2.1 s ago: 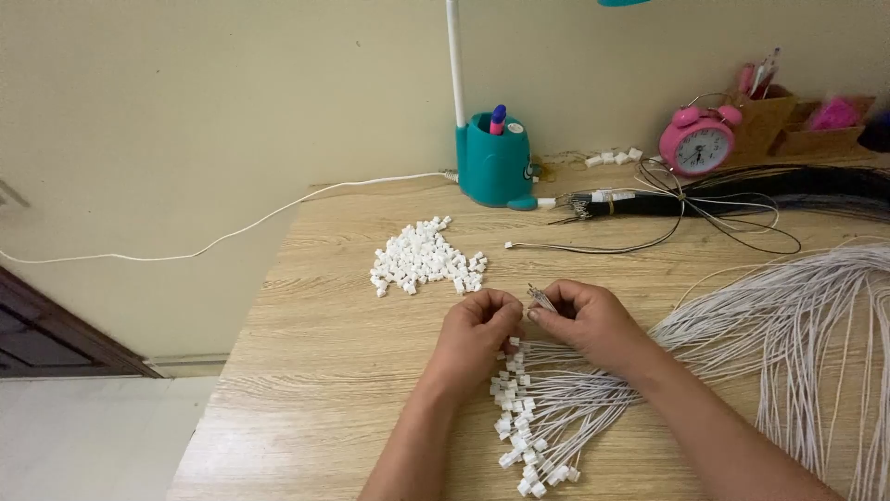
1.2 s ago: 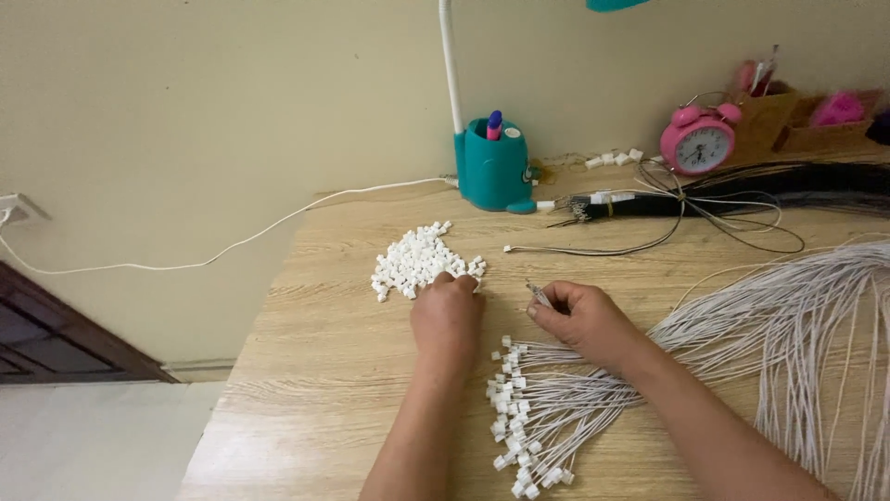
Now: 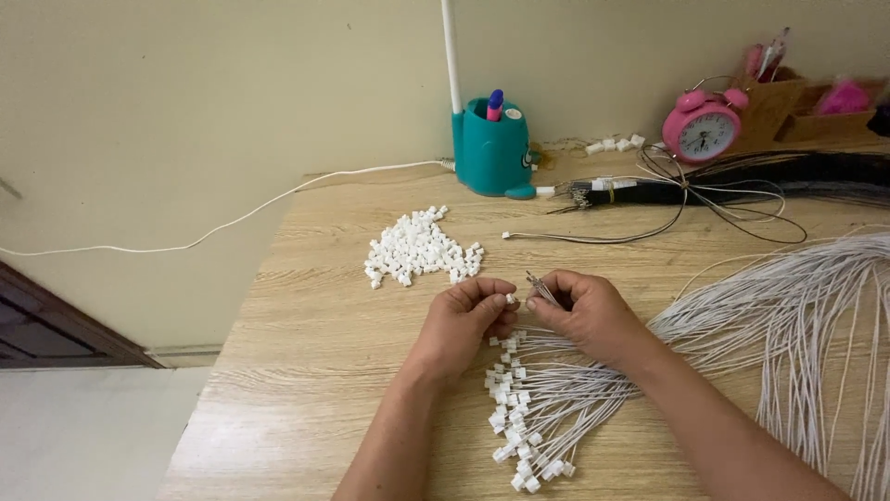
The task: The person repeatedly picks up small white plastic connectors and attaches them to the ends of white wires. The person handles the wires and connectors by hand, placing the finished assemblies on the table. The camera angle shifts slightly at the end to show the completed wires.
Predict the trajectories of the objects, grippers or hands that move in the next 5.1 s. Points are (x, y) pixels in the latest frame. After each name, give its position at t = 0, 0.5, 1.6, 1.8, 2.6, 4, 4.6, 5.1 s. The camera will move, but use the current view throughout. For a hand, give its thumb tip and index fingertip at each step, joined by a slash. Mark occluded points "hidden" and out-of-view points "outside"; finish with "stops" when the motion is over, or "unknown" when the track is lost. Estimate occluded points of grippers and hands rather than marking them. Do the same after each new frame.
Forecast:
small white plastic connector: (510, 298) (509, 298) (519, 298) (521, 299) hidden (506, 319) hidden hidden
left hand: (502, 299)/(511, 292) (501, 298)/(511, 291) (510, 295)/(519, 288) (513, 295)/(521, 289) (516, 296)/(523, 292) (461, 285)/(457, 280) (509, 305)/(507, 298) (516, 308)/(513, 286)

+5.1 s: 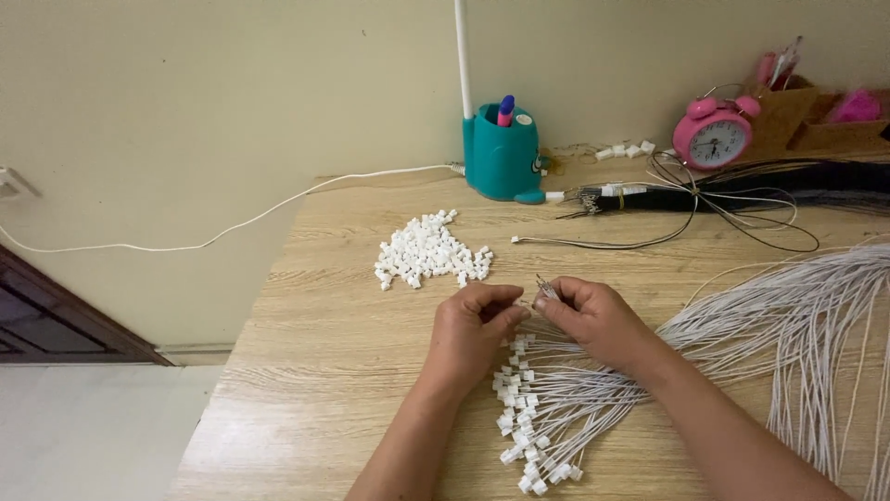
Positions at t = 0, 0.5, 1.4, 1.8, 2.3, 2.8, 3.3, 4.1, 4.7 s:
small white plastic connector: (520, 303) (518, 305) (517, 306) (518, 307) (523, 309) hidden hidden (513, 336) (513, 336)
left hand: (524, 313)/(522, 291) (524, 319)/(523, 298) (518, 318)/(519, 299) (516, 314)/(521, 298) (517, 314)/(524, 299) (511, 325)/(524, 314) (526, 312)/(521, 309) (514, 319)/(516, 303) (465, 289)/(459, 279)

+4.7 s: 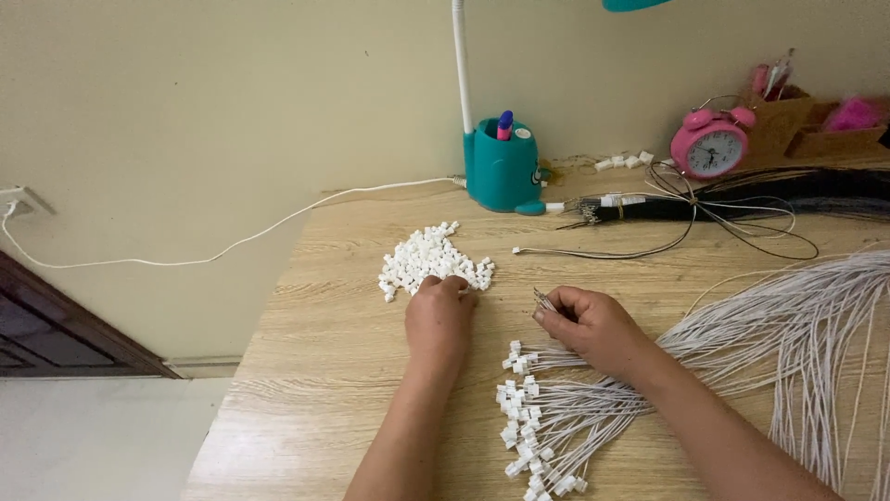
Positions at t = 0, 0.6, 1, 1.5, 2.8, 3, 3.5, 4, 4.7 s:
small white plastic connector: hidden (508, 297) (514, 304) hidden (526, 309) (530, 312) (529, 316) (524, 326) (517, 340)
left hand: (468, 299)/(462, 289) (509, 306)/(509, 286) (511, 307)/(515, 292) (513, 303)/(518, 295) (523, 312)/(527, 300) (527, 315)/(531, 302) (522, 321)/(529, 311) (530, 310)/(530, 304) (455, 293)/(454, 276)

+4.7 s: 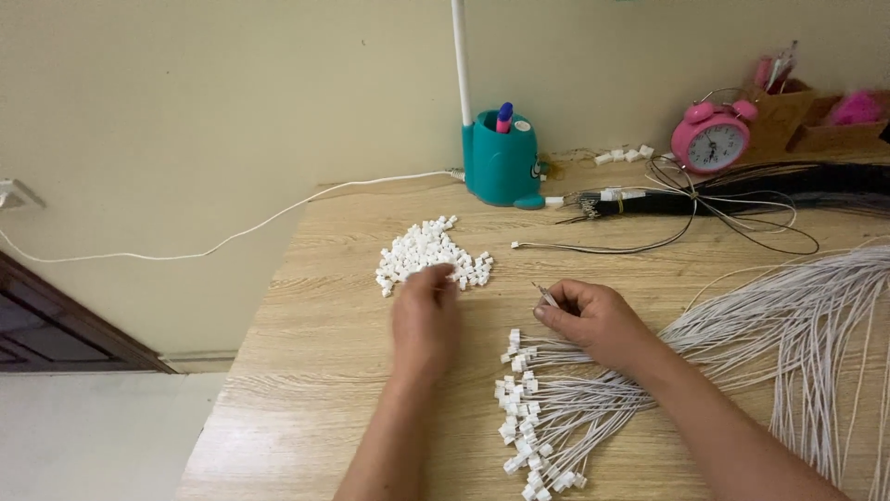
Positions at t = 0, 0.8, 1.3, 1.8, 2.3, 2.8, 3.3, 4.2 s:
left hand: (451, 286)/(451, 269) (471, 284)/(470, 280) (510, 306)/(508, 303) (512, 304)/(509, 291) (511, 310)/(512, 299) (512, 309)/(513, 299) (513, 309)/(514, 300) (521, 309)/(524, 302)

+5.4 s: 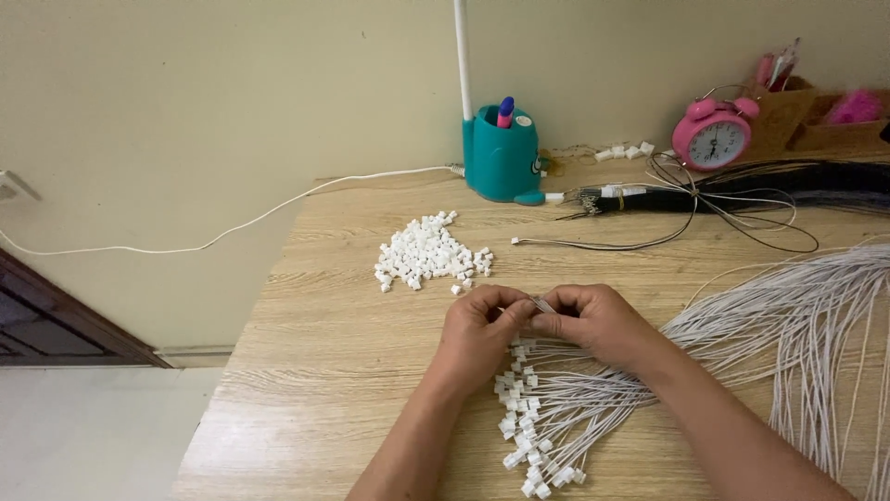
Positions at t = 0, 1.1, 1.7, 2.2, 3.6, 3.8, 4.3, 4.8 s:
small white plastic connector: (456, 289) hidden (504, 287) (513, 294) (519, 297) stops
left hand: (533, 302)/(534, 300) (454, 290)/(457, 282) (499, 286)/(505, 274) (508, 296)/(516, 285) (518, 301)/(518, 290) stops
right hand: (528, 323)/(533, 322) (538, 311)/(538, 313) (539, 307)/(538, 317) (540, 303)/(536, 309) (540, 306)/(542, 302) stops

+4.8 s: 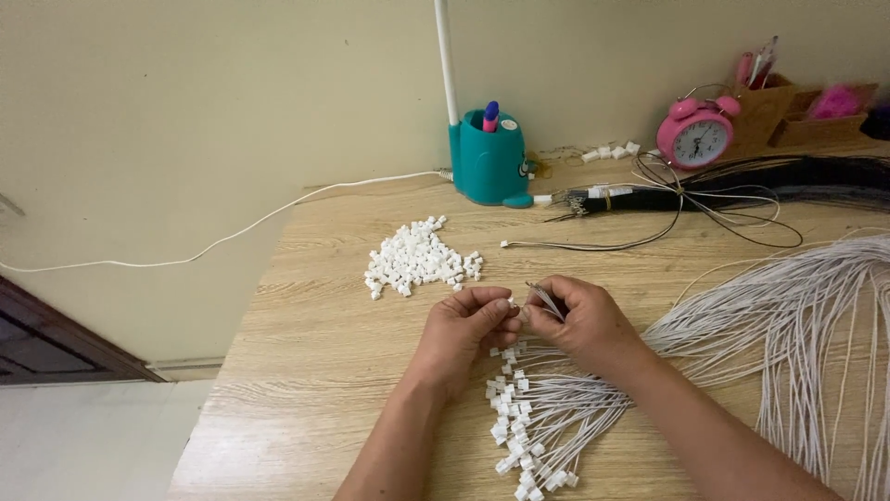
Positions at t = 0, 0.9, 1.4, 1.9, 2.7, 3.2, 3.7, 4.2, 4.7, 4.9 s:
small white plastic connector: (510, 302) (514, 303) (518, 303) (516, 304) hidden hidden (505, 328) stops
left hand: (507, 304)/(509, 295) (509, 307)/(511, 297) (513, 305)/(516, 298) (509, 307)/(510, 300) (511, 325)/(515, 332) (511, 302)/(513, 302) (436, 291)/(438, 281) (455, 294)/(456, 294) (489, 290)/(497, 285) (502, 295)/(502, 288)

